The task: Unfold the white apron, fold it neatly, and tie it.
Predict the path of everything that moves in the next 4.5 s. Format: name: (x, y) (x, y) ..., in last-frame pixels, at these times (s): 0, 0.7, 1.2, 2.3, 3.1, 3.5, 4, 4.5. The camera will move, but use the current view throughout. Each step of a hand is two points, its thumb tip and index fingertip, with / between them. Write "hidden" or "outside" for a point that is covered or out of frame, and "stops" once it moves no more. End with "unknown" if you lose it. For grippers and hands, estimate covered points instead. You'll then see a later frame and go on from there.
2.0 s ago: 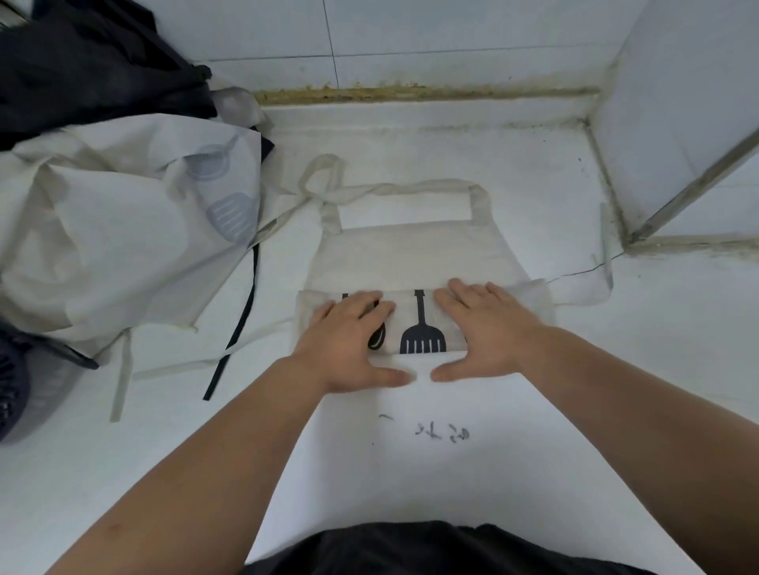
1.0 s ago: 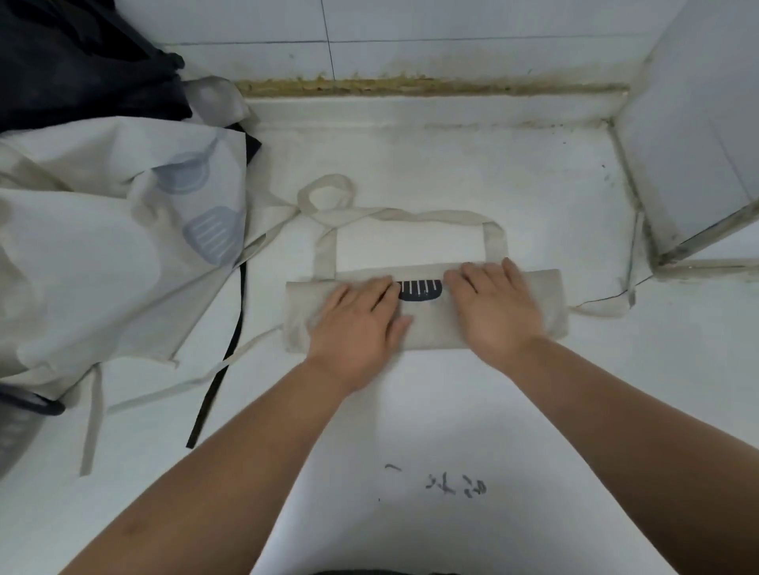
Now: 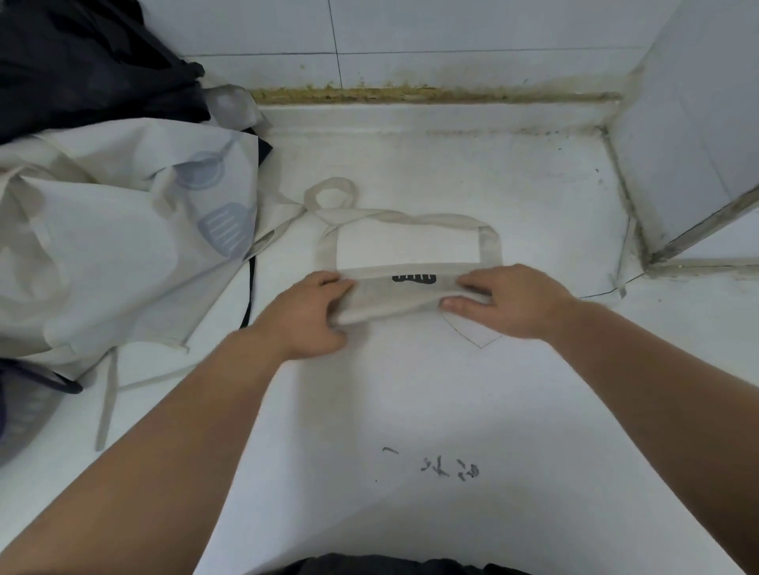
white apron with black utensil print: (412, 293) (425, 306) (416, 310) (432, 335) (466, 334) (464, 331) (437, 336) (434, 343)
left hand: (357, 339)/(351, 278) (391, 302)/(396, 263) (389, 281)/(363, 236) (362, 337)/(366, 304) (418, 336)/(401, 299) (417, 340)/(406, 298) (417, 343)/(413, 300) (427, 345)/(426, 315)
right hand: (440, 303)/(454, 291) (469, 255)/(484, 223) (430, 276)/(436, 247) (420, 339)/(422, 306) (533, 324)/(605, 345) (515, 316)/(539, 321) (483, 384)/(478, 347) (436, 350)/(438, 358)

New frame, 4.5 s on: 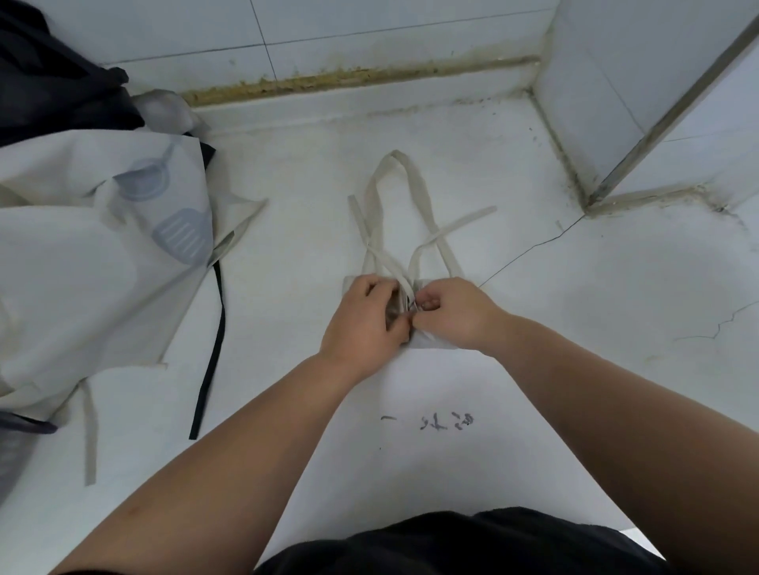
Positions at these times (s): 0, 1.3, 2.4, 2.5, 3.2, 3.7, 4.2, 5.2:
white apron with black utensil print: (412, 311) (416, 319) (413, 326) (413, 326) (413, 318) (419, 326) (418, 325) (419, 312)
left hand: (405, 313)/(399, 287) (401, 282)/(404, 291) (394, 297)/(412, 302) (397, 289)/(413, 295) (365, 276)/(382, 290) (375, 288)/(384, 310) (361, 285)/(375, 306) (326, 294)/(346, 307)
right hand: (414, 317)/(417, 324) (423, 284)/(421, 292) (403, 316)/(424, 317) (404, 302)/(421, 315) (447, 291)/(449, 291) (461, 305)/(457, 297) (461, 356)/(465, 343) (483, 302)/(501, 328)

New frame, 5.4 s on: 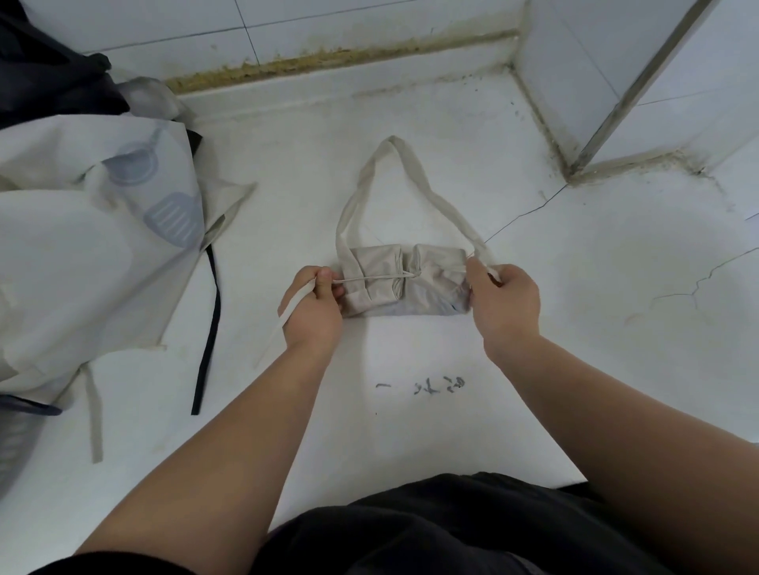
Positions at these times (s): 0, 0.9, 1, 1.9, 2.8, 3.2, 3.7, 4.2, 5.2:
white apron with black utensil print: (407, 280) (396, 269) (393, 268) (366, 245) (373, 229) (372, 249) (372, 264) (375, 270) (371, 264)
left hand: (317, 269)/(337, 278) (319, 266)/(334, 265) (321, 267)/(332, 268) (342, 248)/(325, 263) (359, 226)/(362, 229) (351, 238)/(350, 225) (352, 235)/(367, 219) (361, 237)/(371, 256) (355, 247)/(363, 238)
right hand: (474, 257)/(479, 286) (453, 305)/(441, 255) (459, 295)/(444, 254) (410, 223)/(446, 231) (385, 217)/(369, 201) (372, 215)/(378, 204) (358, 240)/(358, 236) (380, 240)/(377, 240) (376, 232)/(383, 216)

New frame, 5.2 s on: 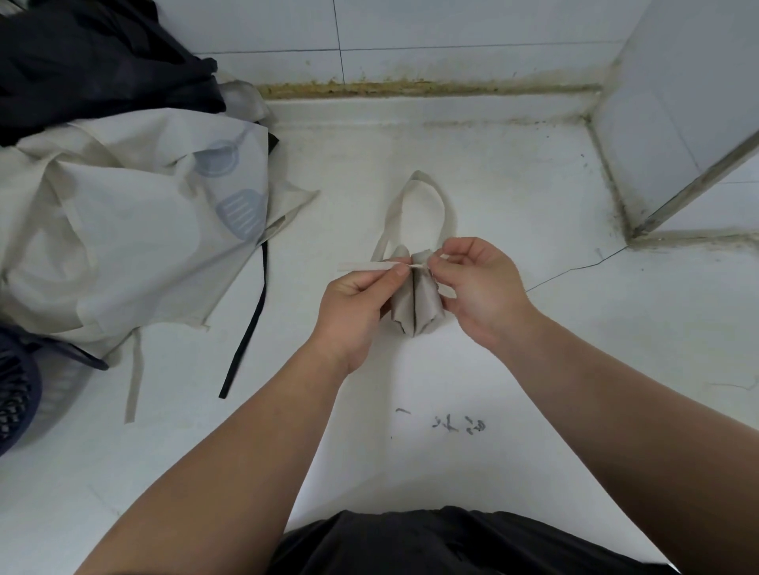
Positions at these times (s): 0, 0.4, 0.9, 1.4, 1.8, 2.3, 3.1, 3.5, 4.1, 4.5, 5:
left hand: (403, 272)/(412, 265) (364, 278)/(372, 282) (369, 265)/(383, 271) (373, 268)/(391, 281) (364, 253)/(376, 268) (410, 251)/(408, 255) (412, 273)/(406, 270) (396, 280)/(400, 278) (399, 274)/(392, 276) (368, 284)/(372, 288) (416, 310)/(401, 266)
right hand: (425, 261)/(436, 248) (465, 271)/(473, 265) (424, 256)/(435, 281) (428, 267)/(433, 282) (437, 248)/(449, 277) (416, 265)/(422, 284) (418, 259)/(417, 277) (413, 276)/(421, 289) (420, 270)/(418, 287) (443, 265)/(432, 263) (415, 254)/(429, 284)

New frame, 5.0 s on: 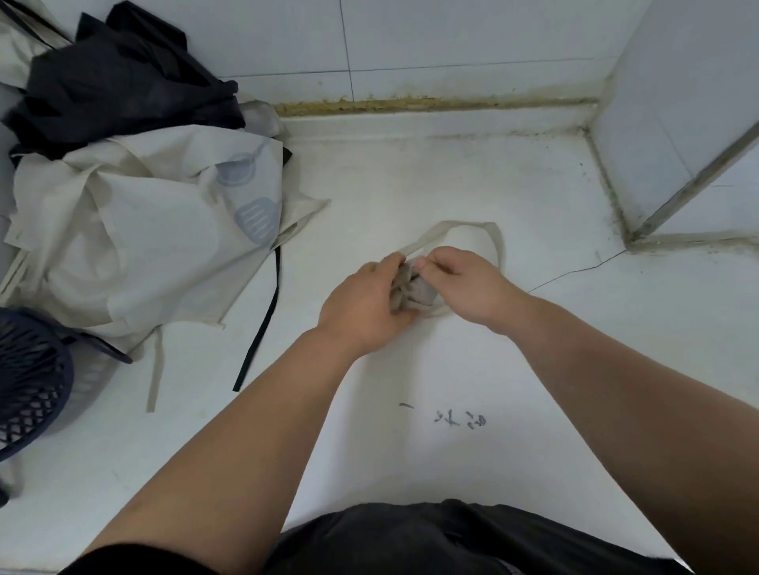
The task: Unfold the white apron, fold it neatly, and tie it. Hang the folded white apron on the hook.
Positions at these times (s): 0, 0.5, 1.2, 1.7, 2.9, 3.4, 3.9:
white apron with black utensil print: (415, 288) (388, 248) (444, 292) (527, 341) outside hidden hidden
left hand: (418, 308)/(405, 266) (373, 248)/(359, 238) (457, 298)/(401, 230) (554, 233)/(575, 247) unknown
right hand: (417, 254)/(430, 281) (453, 299)/(457, 296) (533, 255)/(550, 271) (658, 277)/(652, 281) unknown

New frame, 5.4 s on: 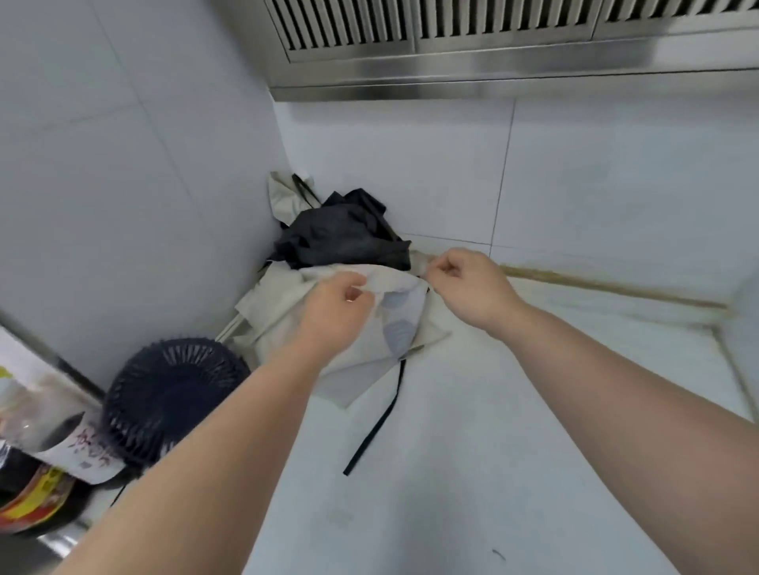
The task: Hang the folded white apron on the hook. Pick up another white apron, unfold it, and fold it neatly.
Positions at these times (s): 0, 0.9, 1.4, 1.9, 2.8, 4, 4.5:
white apron with faint blue utensil print: (350, 332) (370, 339) (445, 338) (539, 421) outside outside outside
left hand: (372, 293)/(370, 278) (357, 254)/(358, 247) (415, 268)/(419, 249) (606, 399)/(595, 422) outside unknown
right hand: (429, 267)/(427, 276) (401, 255)/(403, 258) (524, 216)/(541, 246) outside unknown

